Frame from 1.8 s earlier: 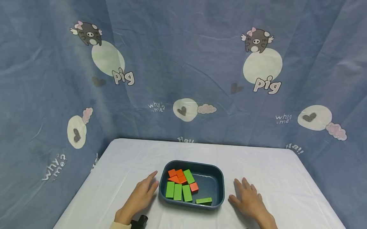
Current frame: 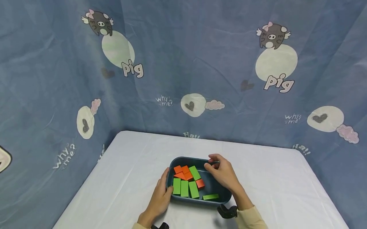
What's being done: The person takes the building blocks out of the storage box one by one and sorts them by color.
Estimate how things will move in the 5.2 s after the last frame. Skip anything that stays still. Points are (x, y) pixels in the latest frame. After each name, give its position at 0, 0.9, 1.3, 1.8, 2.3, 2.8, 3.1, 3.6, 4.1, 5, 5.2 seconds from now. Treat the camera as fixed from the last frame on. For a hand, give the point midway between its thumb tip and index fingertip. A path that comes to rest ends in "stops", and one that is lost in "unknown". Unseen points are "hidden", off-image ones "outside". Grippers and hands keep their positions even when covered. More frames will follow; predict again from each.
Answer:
orange cube block: (200, 184) (200, 184) (201, 185) (201, 187) (201, 186) (206, 176) (211, 173) (226, 167) (239, 168) (241, 174) (241, 175)
right hand: (201, 160) (195, 181) (197, 186) (198, 187) (197, 187) (201, 177) (206, 174) (220, 168) (232, 169) (235, 175) (235, 175)

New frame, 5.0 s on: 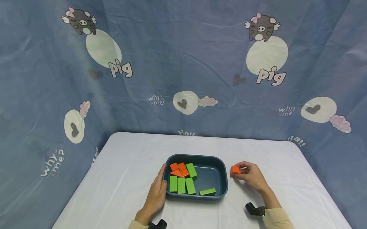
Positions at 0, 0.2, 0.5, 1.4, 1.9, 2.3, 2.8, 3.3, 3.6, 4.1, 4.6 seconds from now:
right hand: (229, 171) (229, 171) (230, 173) (225, 160) (212, 156) (203, 156) (193, 162) (188, 167) (187, 167) (184, 164) (182, 166)

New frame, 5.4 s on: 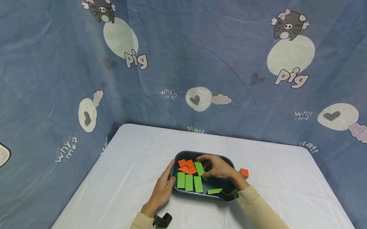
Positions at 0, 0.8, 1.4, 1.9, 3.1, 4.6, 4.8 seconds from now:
green rectangular block: (200, 169) (200, 169) (201, 168) (205, 164) (229, 162) (248, 187) (249, 191)
right hand: (194, 168) (194, 170) (194, 169) (197, 165) (222, 162) (241, 188) (241, 191)

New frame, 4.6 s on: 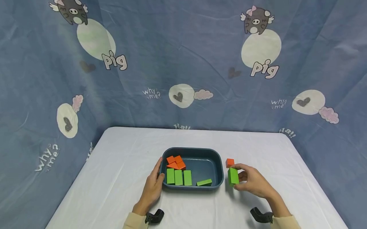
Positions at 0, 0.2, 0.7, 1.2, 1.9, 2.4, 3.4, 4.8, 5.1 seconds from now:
green rectangular block: (233, 176) (234, 180) (233, 185) (233, 187) (233, 187) (232, 185) (229, 189) stops
right hand: (226, 177) (227, 180) (226, 185) (225, 186) (225, 186) (225, 186) (224, 185) (212, 155) (205, 152)

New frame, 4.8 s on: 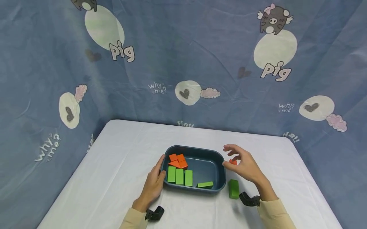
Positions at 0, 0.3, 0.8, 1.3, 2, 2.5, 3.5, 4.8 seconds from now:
right hand: (217, 155) (210, 152) (201, 148) (193, 147) (183, 149) (178, 153) (176, 162) (180, 165)

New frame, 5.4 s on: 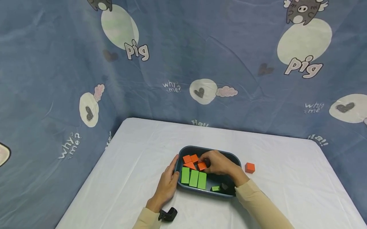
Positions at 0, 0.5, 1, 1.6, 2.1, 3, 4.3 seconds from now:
orange cube block: (202, 166) (203, 164) (207, 158) (219, 152) (239, 152) (268, 157) (270, 168)
right hand: (196, 166) (197, 165) (200, 160) (212, 154) (230, 153) (258, 158) (260, 169)

